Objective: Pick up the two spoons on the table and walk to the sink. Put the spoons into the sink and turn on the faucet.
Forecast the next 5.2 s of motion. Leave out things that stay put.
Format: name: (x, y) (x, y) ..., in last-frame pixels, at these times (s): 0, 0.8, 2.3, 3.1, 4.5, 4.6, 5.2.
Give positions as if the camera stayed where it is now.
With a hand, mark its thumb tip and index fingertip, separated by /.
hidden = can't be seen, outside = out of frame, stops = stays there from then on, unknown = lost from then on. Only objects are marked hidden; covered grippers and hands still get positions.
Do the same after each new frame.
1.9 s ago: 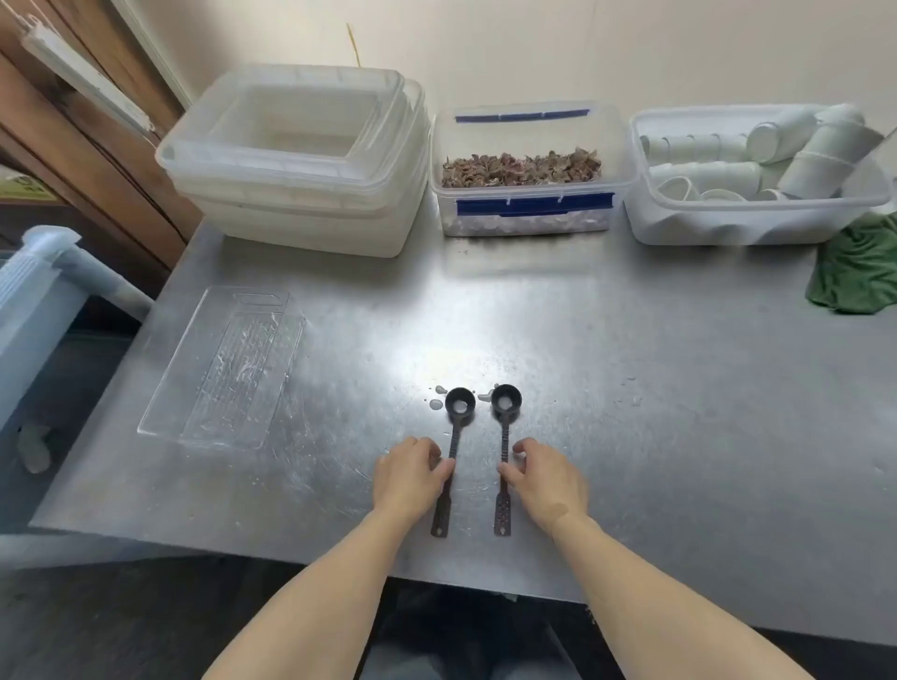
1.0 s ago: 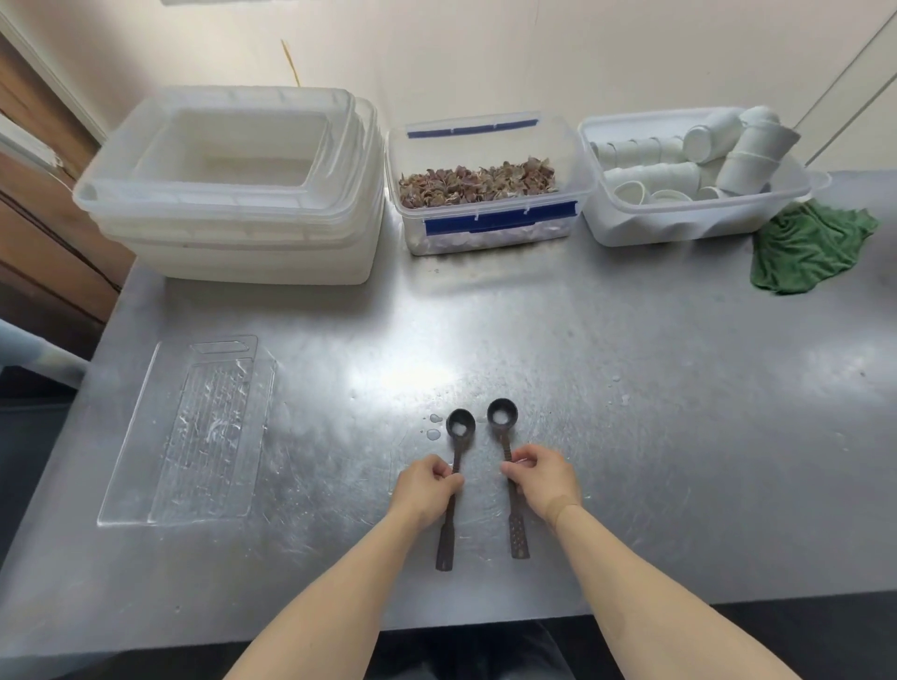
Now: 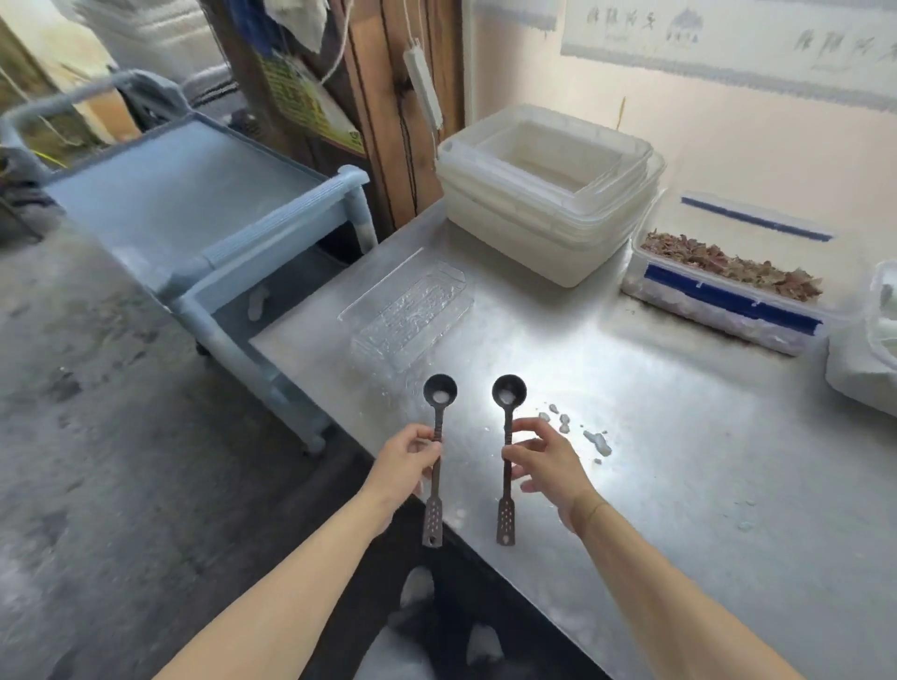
dark brown long-handled measuring spoon: (436, 453) outside hidden hidden hidden hidden hidden
dark brown long-handled measuring spoon: (507, 451) (186, 654) hidden hidden hidden hidden outside
left hand: (433, 447)/(439, 445) outside unknown
right hand: (504, 454)/(501, 437) (177, 651)/(170, 647) unknown

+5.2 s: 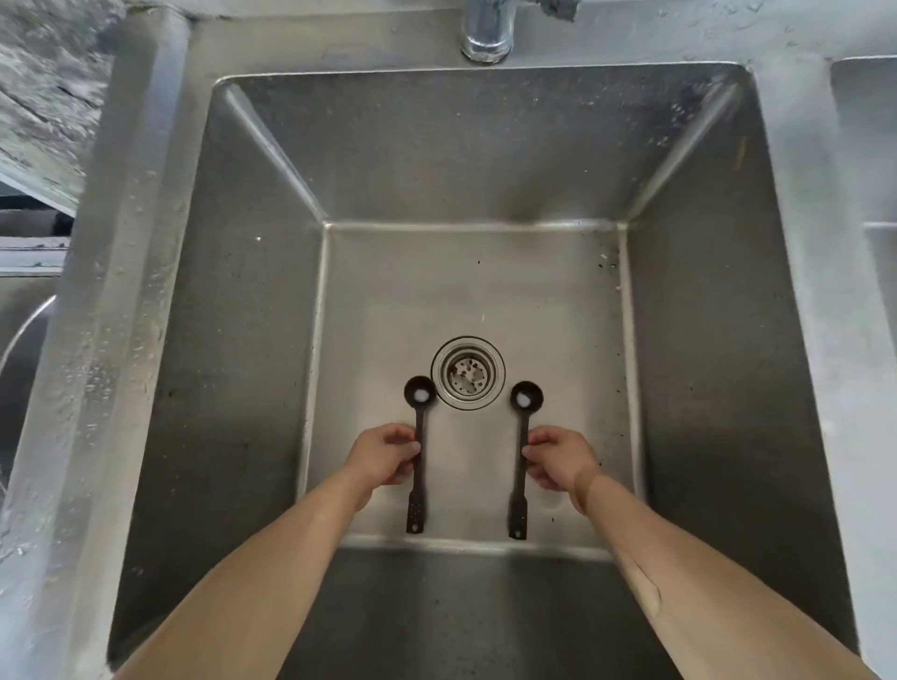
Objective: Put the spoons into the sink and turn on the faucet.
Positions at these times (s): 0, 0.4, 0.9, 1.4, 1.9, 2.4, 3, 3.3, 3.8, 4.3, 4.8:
left hand: (416, 451)/(417, 443) (418, 451)/(421, 445) (419, 452)/(420, 456) (414, 355)/(407, 355) outside outside outside outside outside (411, 123)/(404, 94) (385, 421)/(391, 412)
right hand: (531, 458)/(526, 448) (525, 456)/(520, 452) (518, 441)/(517, 446) (541, 339)/(545, 337) outside outside outside outside outside (562, 28)/(580, 43) (455, 422)/(458, 412)

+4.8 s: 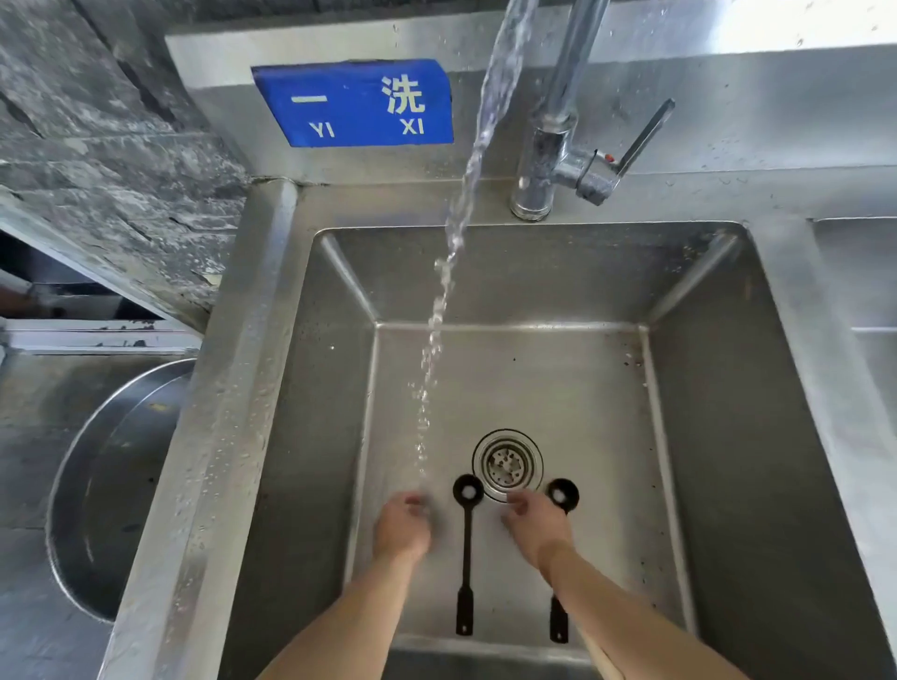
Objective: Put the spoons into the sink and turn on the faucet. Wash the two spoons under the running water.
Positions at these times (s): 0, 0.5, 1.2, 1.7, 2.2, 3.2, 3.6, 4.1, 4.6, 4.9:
dark brown long-handled measuring spoon: (467, 550) (468, 551) (419, 545) (407, 538) (416, 525) (418, 394) (411, 437) (398, 494) (423, 425) (436, 334)
left hand: (432, 514)/(438, 505) (467, 539)/(469, 548) (433, 515)/(438, 512) (426, 524)/(433, 518) (437, 510)/(454, 511) (418, 486)/(423, 476) (394, 520)/(390, 510) (398, 562)/(398, 547) (409, 497)/(408, 483) (420, 434)/(425, 401)
right hand: (501, 517)/(501, 506) (475, 531)/(471, 529) (440, 505)/(436, 468) (428, 432)/(419, 423) (437, 433)/(413, 396) (432, 339)/(436, 300) (436, 392)/(427, 353) (412, 459)/(406, 406) (466, 304)/(445, 321) (487, 200)/(459, 219)

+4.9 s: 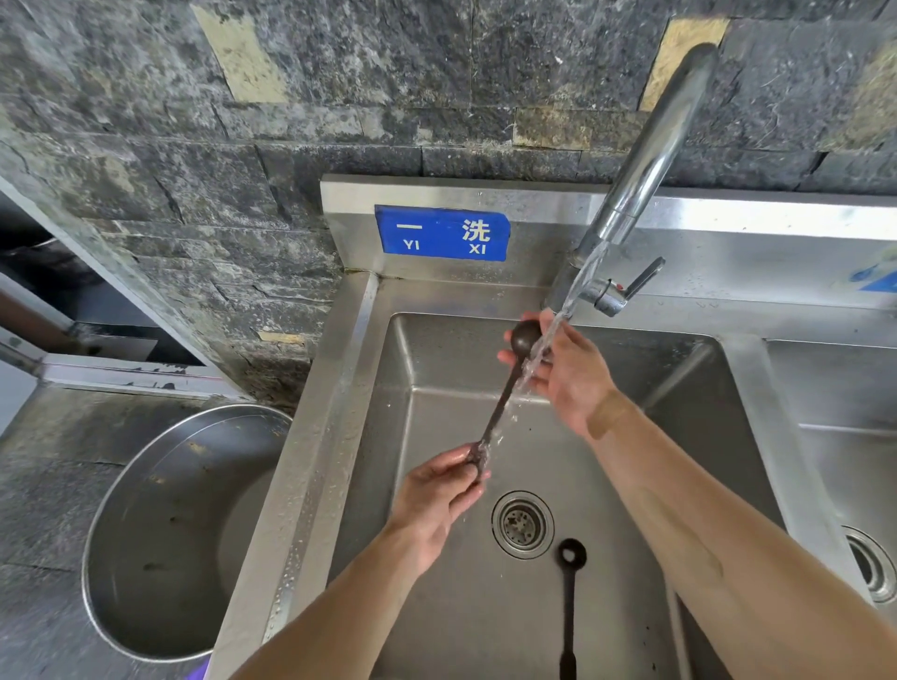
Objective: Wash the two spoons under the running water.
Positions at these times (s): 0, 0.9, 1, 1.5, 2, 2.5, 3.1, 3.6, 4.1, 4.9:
dark brown long-handled measuring spoon: (502, 401) (465, 514) (470, 493) (506, 432) (508, 572) (488, 621) (494, 614) stops
dark brown long-handled measuring spoon: (569, 611) (569, 611) (569, 611) (569, 611) (569, 611) (569, 611) (569, 611) (568, 612) (534, 551) (459, 546)
left hand: (475, 478)/(479, 453) (439, 574)/(454, 566) (445, 560)/(460, 552) (477, 508)/(482, 494) (513, 595)/(505, 588) (481, 627)/(490, 630) (530, 603)/(525, 609) (573, 613)/(576, 605) (533, 563)/(542, 565) (455, 568)/(469, 560)
right hand: (543, 314)/(522, 324) (504, 430)/(477, 429) (506, 416)/(482, 413) (520, 378)/(529, 365) (535, 532)/(532, 490) (511, 584)/(506, 544) (571, 580)/(569, 570) (564, 590)/(562, 579) (534, 533)/(542, 486) (476, 481)/(466, 470)

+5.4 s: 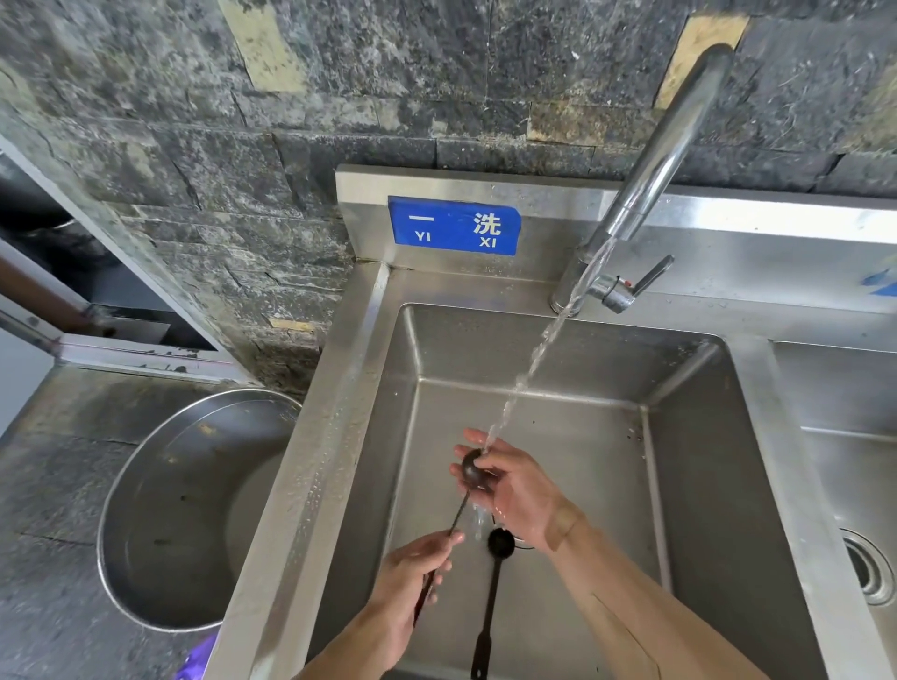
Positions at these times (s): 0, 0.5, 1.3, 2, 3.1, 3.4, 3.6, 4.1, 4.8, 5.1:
dark brown long-handled measuring spoon: (453, 530) (468, 483) (522, 409) (452, 501) (459, 520) (485, 446) (505, 394) (491, 468) (538, 555) (581, 587)
left hand: (450, 548)/(463, 543) (469, 496)/(471, 484) (481, 500)/(487, 469) (422, 553)/(421, 537) (437, 600)/(442, 583) (462, 526)/(472, 502) (480, 476)/(489, 451) (478, 556)/(491, 533) (503, 607)/(518, 610) (488, 612)/(496, 614)
right hand: (472, 466)/(461, 439) (503, 396)/(482, 394) (561, 322)/(544, 324) (491, 440)/(485, 418) (489, 450)/(470, 422) (510, 391)/(493, 355) (534, 341)/(518, 304) (505, 426)/(496, 392) (532, 564)/(522, 539) (573, 586)/(561, 575)

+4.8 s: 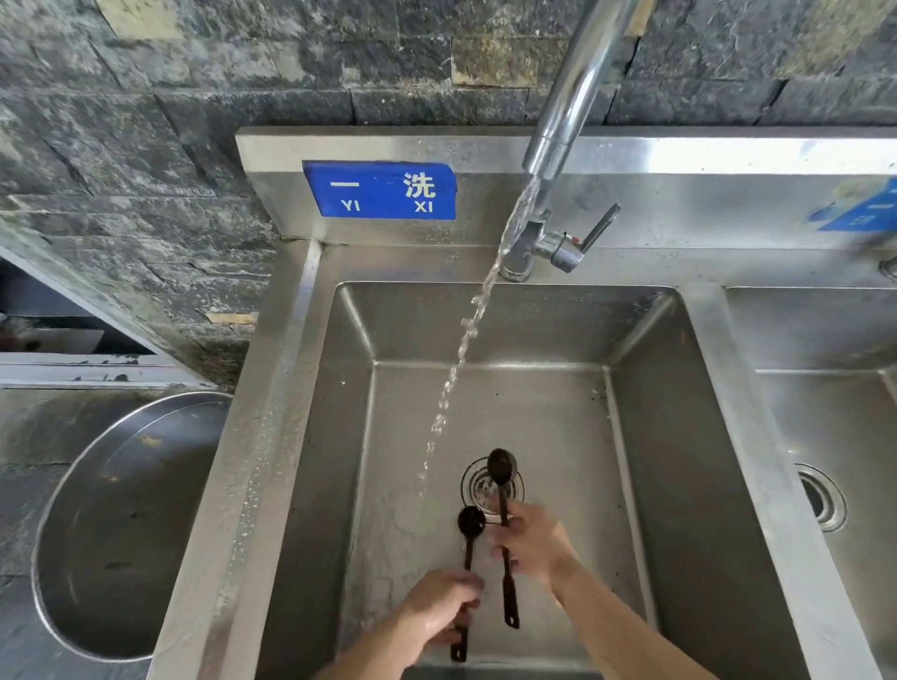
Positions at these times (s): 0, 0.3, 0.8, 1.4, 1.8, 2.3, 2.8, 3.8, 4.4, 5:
dark brown long-handled measuring spoon: (467, 576) (467, 576) (469, 574) (439, 550) (398, 537) (444, 426) (453, 330) (421, 479) (448, 317) (372, 504)
dark brown long-handled measuring spoon: (505, 533) (552, 556) (534, 581) (509, 539) (495, 522) (522, 482) (518, 481) (515, 498) (519, 507) (450, 512)
left hand: (472, 591)/(488, 592) (459, 595)/(469, 596) (472, 570)/(475, 565) (436, 540)/(448, 520) (402, 536)/(417, 514) (453, 426)/(457, 408) (461, 332)/(469, 308) (430, 459)/(455, 451) (453, 291)/(482, 278) (374, 483)/(392, 475)
right hand: (499, 543)/(488, 518) (544, 557)/(532, 547) (530, 584)/(527, 574) (508, 538)/(504, 503) (484, 526)/(485, 490) (511, 481)/(516, 441) (507, 478)/(514, 438) (508, 499)/(511, 462) (512, 504)/(514, 463) (446, 504)/(440, 458)

